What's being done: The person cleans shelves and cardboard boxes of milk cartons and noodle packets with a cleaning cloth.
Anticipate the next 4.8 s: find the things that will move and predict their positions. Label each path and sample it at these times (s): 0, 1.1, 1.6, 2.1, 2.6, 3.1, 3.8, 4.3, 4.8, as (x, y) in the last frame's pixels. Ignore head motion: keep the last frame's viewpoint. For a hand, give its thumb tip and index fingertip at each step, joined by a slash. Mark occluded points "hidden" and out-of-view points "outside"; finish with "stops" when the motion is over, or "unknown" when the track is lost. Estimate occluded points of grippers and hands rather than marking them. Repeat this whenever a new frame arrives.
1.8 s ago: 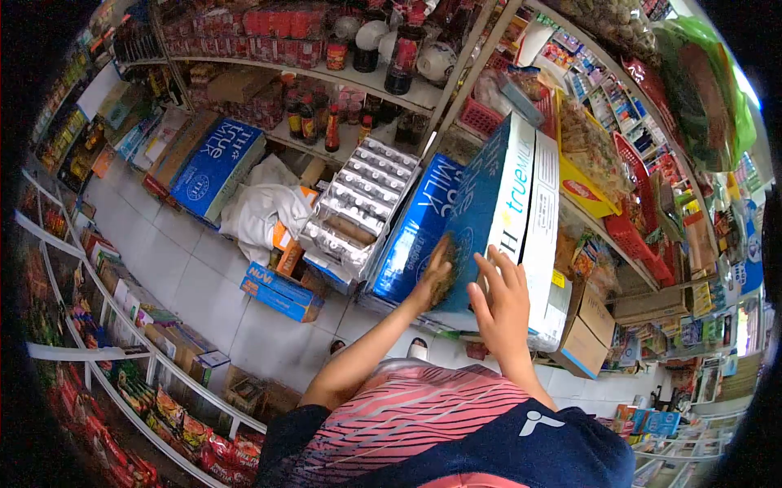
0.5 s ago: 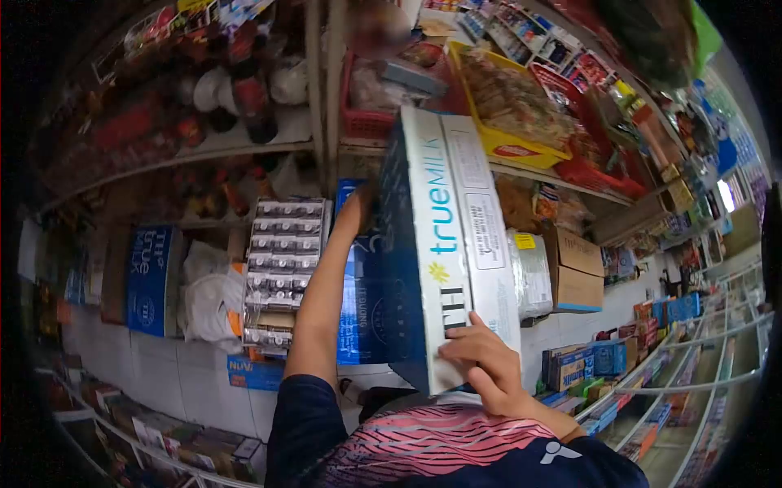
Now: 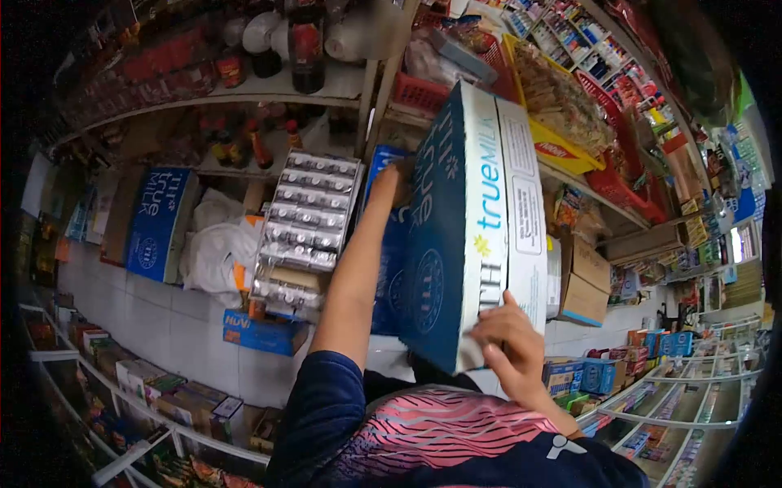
olive-yellow cleaning cloth: (402, 181) (382, 381) (400, 442) (305, 427) outside outside outside outside outside
teal and white TH true Milk box: (470, 226) (471, 262) (465, 257) stops
left hand: (406, 180)/(408, 169) (371, 371)/(364, 358) (369, 438)/(367, 422) outside unknown
right hand: (484, 348)/(478, 337) (491, 386)/(483, 379) (418, 451)/(386, 442) (311, 429)/(295, 422) outside outside outside outside outside

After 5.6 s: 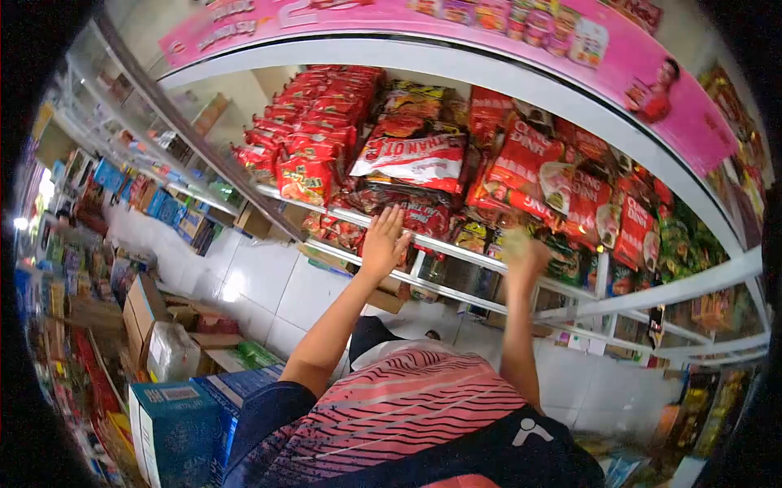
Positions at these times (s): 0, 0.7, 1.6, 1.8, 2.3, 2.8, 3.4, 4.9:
olive-yellow cleaning cloth: (517, 244) (505, 240) (549, 267) (554, 250) (567, 261) (482, 239) (473, 239) (428, 216)
left hand: (409, 236)/(400, 210) (400, 236)/(402, 215) (406, 237)/(402, 215) (408, 237)/(403, 215) (402, 239)/(403, 217) (489, 252)/(484, 232) (473, 245)/(468, 231) (441, 230)/(430, 215)
right hand: (504, 247)/(514, 239) (518, 243)/(522, 238) (540, 273)/(550, 264) (546, 254)/(554, 253) (555, 263)/(564, 260) (535, 290)/(533, 277) (649, 288)/(655, 288) (626, 281)/(633, 277)

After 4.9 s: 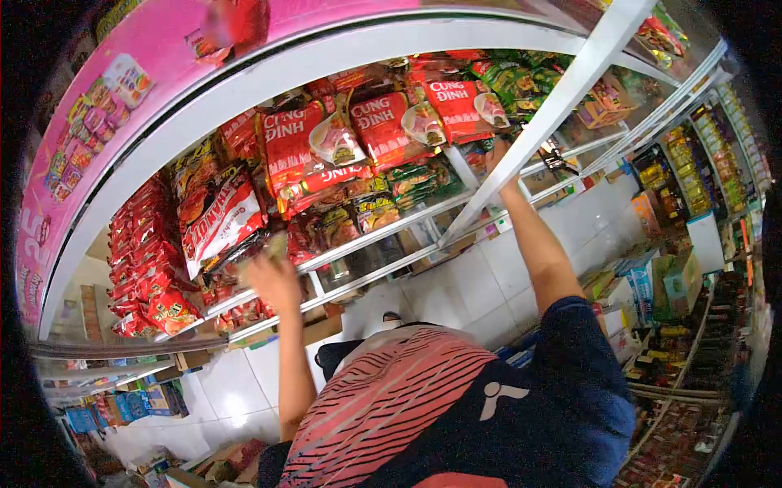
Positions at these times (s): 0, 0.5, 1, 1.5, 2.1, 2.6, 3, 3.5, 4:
olive-yellow cleaning cloth: (266, 259) (379, 236) (308, 238) (358, 278) (446, 408) (463, 413) (518, 405) (540, 384) (566, 428)
left hand: (285, 259)/(267, 256) (380, 234)/(375, 227) (275, 296)/(257, 269) (267, 308)/(253, 279) outside outside (547, 376)/(548, 377) (575, 367)/(581, 374) (571, 378)/(588, 383)
right hand: (492, 152)/(497, 143) (418, 272)/(424, 259) (307, 238)/(317, 227) (357, 287)/(359, 276) (451, 405)/(453, 405) (475, 416)/(470, 412) (524, 410)/(520, 411) (538, 386)/(543, 392) (566, 425)/(568, 430)

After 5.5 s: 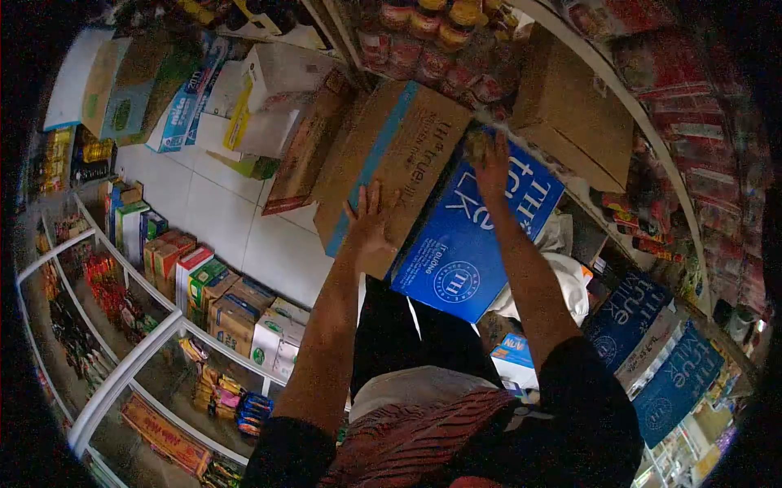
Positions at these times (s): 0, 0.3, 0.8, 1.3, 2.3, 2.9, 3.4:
olive-yellow cleaning cloth: (478, 145) (430, 252) (482, 140) (432, 286) (509, 172) (453, 289) (555, 193)
left hand: (392, 243)/(395, 189) (395, 240)/(394, 191) (392, 241)/(394, 187) (389, 237)/(393, 189) (394, 249)/(390, 191) (413, 280)/(445, 266) (411, 299)/(445, 268)
right hand: (474, 159)/(481, 140) (429, 249)/(427, 234) (481, 157)/(481, 135) (428, 290)/(419, 281) (500, 183)/(504, 170) (454, 292)/(451, 278) (546, 200)/(565, 193)

